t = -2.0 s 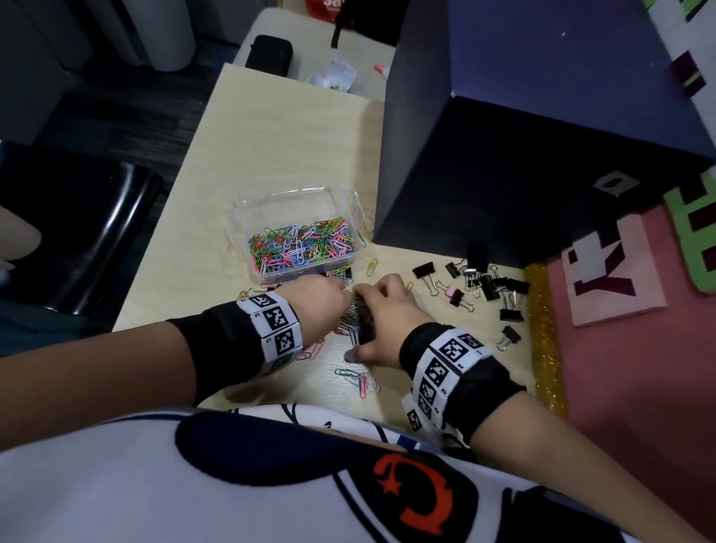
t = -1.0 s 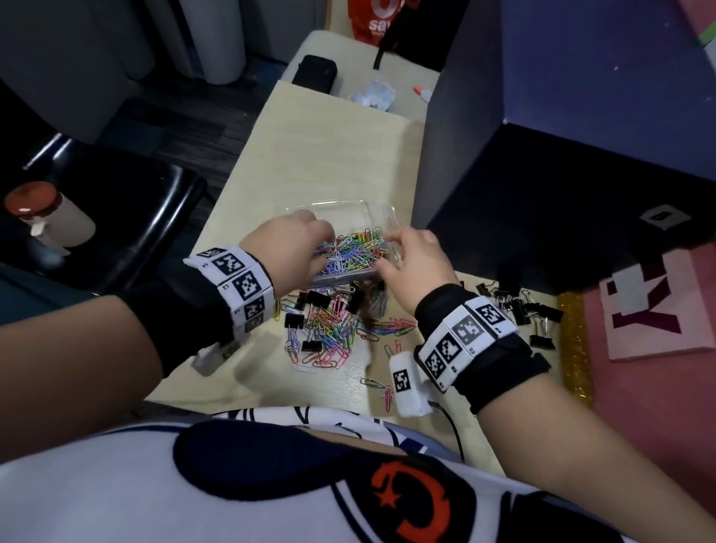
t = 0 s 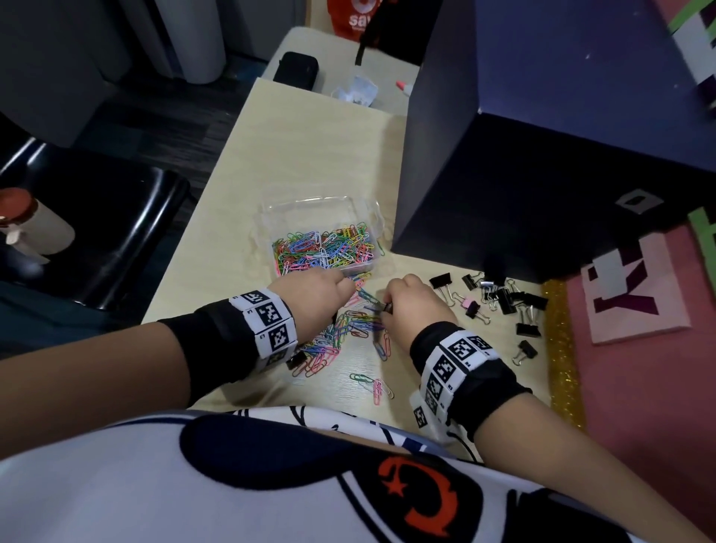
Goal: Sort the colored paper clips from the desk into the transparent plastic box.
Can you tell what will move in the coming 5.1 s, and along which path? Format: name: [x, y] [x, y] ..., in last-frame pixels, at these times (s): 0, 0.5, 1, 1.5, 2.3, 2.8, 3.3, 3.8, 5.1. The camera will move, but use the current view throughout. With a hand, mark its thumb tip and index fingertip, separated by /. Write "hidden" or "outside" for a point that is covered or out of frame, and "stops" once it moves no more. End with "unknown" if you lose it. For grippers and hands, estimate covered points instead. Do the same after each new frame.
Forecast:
black binder clip: hidden [371, 285] [436, 269] [436, 269] [436, 269] [436, 269] [436, 269] [436, 269] hidden
black binder clip: hidden hidden hidden hidden hidden hidden hidden [290, 321] [344, 293]
black binder clip: hidden hidden hidden hidden [321, 296] [330, 284] [378, 274] [443, 287] hidden
left hand: [328, 305]/[339, 293] [377, 286]/[386, 277] [362, 296]/[380, 281] [321, 288]/[342, 273] [319, 292]/[322, 285] [331, 289]/[342, 273] [383, 283]/[387, 268] [283, 323]/[273, 304] [342, 293]/[349, 287]
right hand: [388, 305]/[387, 295] [445, 287]/[445, 284] [432, 316]/[418, 292] [383, 313]/[356, 268] [381, 284]/[367, 270] [388, 317]/[362, 279] [385, 285]/[385, 288] [355, 302]/[350, 289] [414, 289]/[407, 286]

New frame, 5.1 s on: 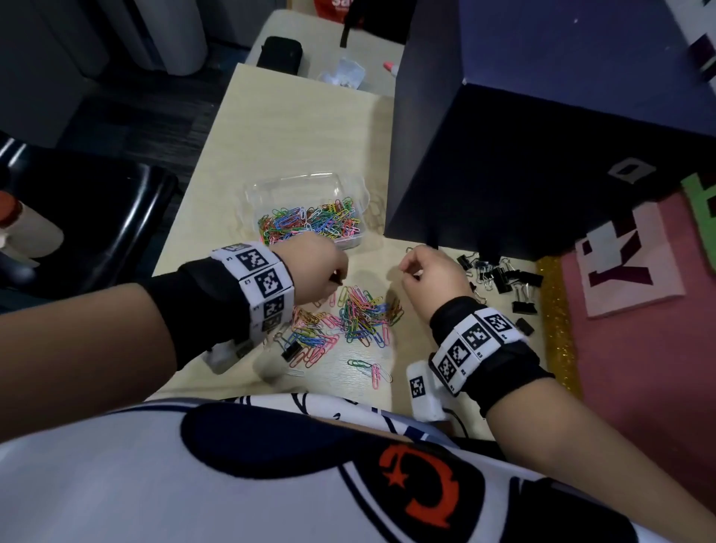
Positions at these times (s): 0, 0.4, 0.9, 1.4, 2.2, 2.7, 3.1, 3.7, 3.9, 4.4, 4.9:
bunch of colored paper clips: [345, 321] [345, 321] [345, 321] [345, 321] [345, 321] [345, 321] [315, 320] [283, 307] stops
black binder clip: [292, 352] [292, 352] [292, 352] [292, 352] [292, 352] [292, 352] [292, 352] [292, 352] [295, 350] [306, 333] [388, 263]
black binder clip: [337, 279] [395, 271] [391, 266] [391, 266] hidden hidden hidden hidden hidden hidden hidden
black binder clip: hidden hidden [277, 275] [274, 272] [353, 280] [388, 262] [383, 262] [383, 262] [383, 262] [383, 262] hidden
black binder clip: [259, 324] [259, 324] [259, 324] [262, 307] [288, 272] [351, 268] [399, 264] [399, 264] [399, 264] [399, 264] hidden
left hand: [336, 280]/[342, 273] [342, 270]/[361, 253] [257, 337]/[245, 299] [259, 311]/[262, 302] [295, 281]/[297, 272] [324, 278]/[332, 262] [304, 315]/[312, 282] [200, 343]/[196, 317] [232, 340]/[226, 320] [253, 310]/[246, 278] [287, 310]/[297, 280]
right hand: [408, 272]/[401, 269] [425, 269]/[411, 258] [326, 291]/[308, 274] [305, 295]/[280, 271] [342, 282]/[341, 265] [403, 270]/[395, 256] [371, 303]/[345, 280] [321, 297]/[309, 287] [286, 357]/[283, 342] [303, 339]/[297, 324] [400, 266]/[401, 258]

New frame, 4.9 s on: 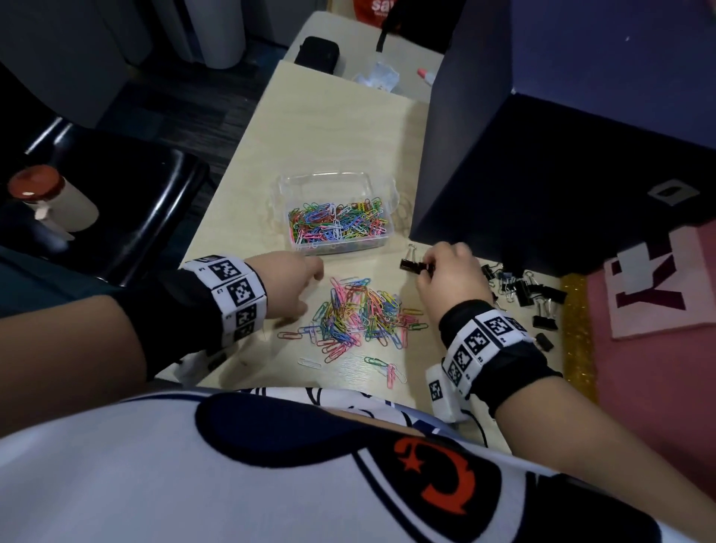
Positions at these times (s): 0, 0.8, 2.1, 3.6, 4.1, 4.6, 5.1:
bunch of colored paper clips: [356, 317] [358, 321] [348, 316] [344, 298] [350, 303] stops
left hand: [309, 302]/[321, 274] [329, 267]/[343, 232] [329, 351]/[345, 286] [328, 304]/[346, 258] [318, 291]/[321, 293] [326, 243]/[329, 241] [331, 312]/[343, 271]
right hand: [424, 269]/[425, 261] [399, 319]/[365, 269] [347, 346]/[361, 285] [345, 322]/[357, 262] [367, 297]/[361, 285] [358, 224]/[361, 204] [414, 312]/[400, 289]

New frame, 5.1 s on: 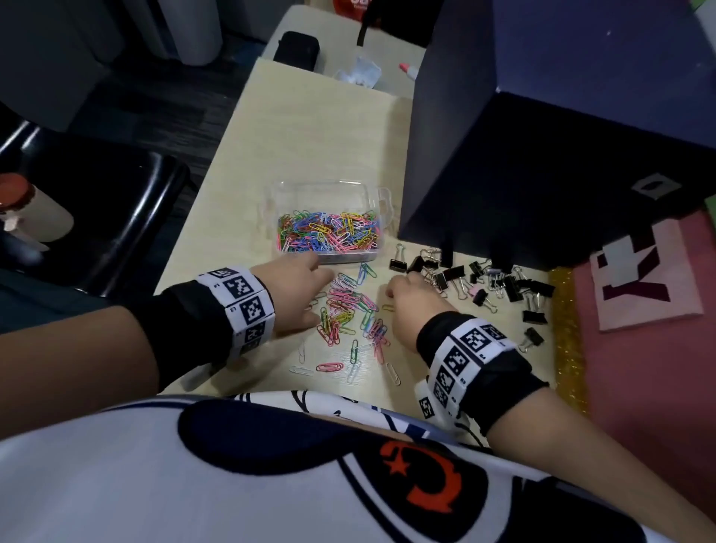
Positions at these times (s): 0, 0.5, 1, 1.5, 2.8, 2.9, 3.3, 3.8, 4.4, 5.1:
bunch of colored paper clips: [348, 312] [359, 321] [352, 320] [349, 311] [342, 242] [339, 240] [333, 249] [329, 250] [328, 244] [328, 244]
left hand: [321, 316]/[332, 274] [321, 386]/[328, 312] [301, 347]/[305, 298] [311, 363]/[329, 295] [299, 262]/[305, 255] [296, 270]/[303, 263] [318, 274]/[321, 251] [302, 280]/[305, 258] [313, 300]/[309, 258] [330, 313]/[337, 291]
right hand: [406, 313]/[390, 290] [394, 360]/[399, 329] [372, 369]/[389, 321] [351, 332]/[376, 268] [366, 265]/[360, 252] [364, 254]/[359, 240] [350, 238]/[341, 218] [377, 255]/[350, 243] [332, 264]/[330, 229] [348, 312]/[359, 273]

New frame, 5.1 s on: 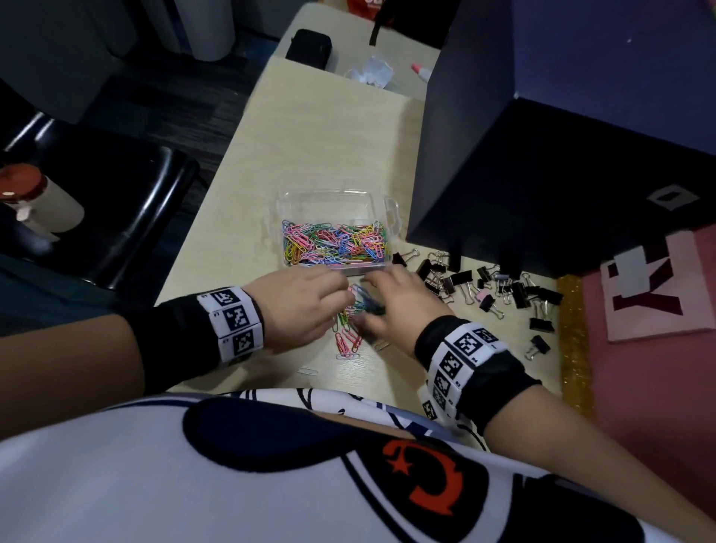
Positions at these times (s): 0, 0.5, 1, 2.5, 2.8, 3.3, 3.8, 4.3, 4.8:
left hand: [337, 314]/[345, 292] [321, 298]/[321, 294] [328, 261]/[326, 246] [331, 258]/[329, 253] [325, 281]/[329, 276] [321, 318]/[323, 316] [339, 316]/[335, 310] [339, 297]/[335, 292] [337, 295]/[341, 286]
right hand: [355, 314]/[367, 275] [370, 309]/[357, 299] [366, 237]/[362, 232] [370, 248]/[364, 244] [381, 299]/[387, 271] [392, 324]/[393, 308] [370, 324]/[360, 308] [365, 272]/[364, 267] [396, 331]/[396, 317]

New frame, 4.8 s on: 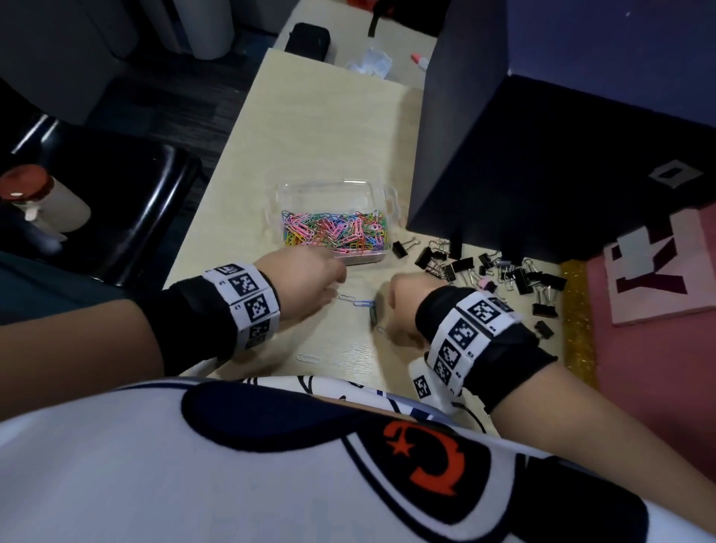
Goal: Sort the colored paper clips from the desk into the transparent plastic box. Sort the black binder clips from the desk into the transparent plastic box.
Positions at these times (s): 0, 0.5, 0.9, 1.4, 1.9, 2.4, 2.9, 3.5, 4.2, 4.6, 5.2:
transparent plastic box: [333, 222] [333, 222] [333, 222] [333, 222] [333, 222] [333, 222] [330, 224] [338, 230] [339, 222] [342, 226] [355, 231]
bunch of black binder clips: [479, 272] [479, 272] [479, 272] [479, 272] [479, 272] [479, 272] [479, 272] [479, 272] [465, 263] [445, 279] [462, 286]
left hand: [337, 284]/[341, 275] [337, 289]/[333, 288] [334, 283]/[327, 284] [327, 243]/[338, 226] [325, 270]/[324, 231] [358, 276]/[365, 226] [308, 240]/[277, 185] [307, 242]/[287, 181] [394, 257]/[396, 223] [381, 272]/[417, 239] [351, 271]/[387, 247]
right hand: [396, 319]/[396, 305] [363, 310]/[363, 287] [368, 301]/[359, 293] [374, 302]/[372, 299] [383, 240]/[372, 226] [382, 297]/[379, 292] [396, 304]/[398, 305] [372, 296]/[380, 302] [441, 263]/[444, 242] [425, 282]/[431, 261] [454, 279]/[459, 255]

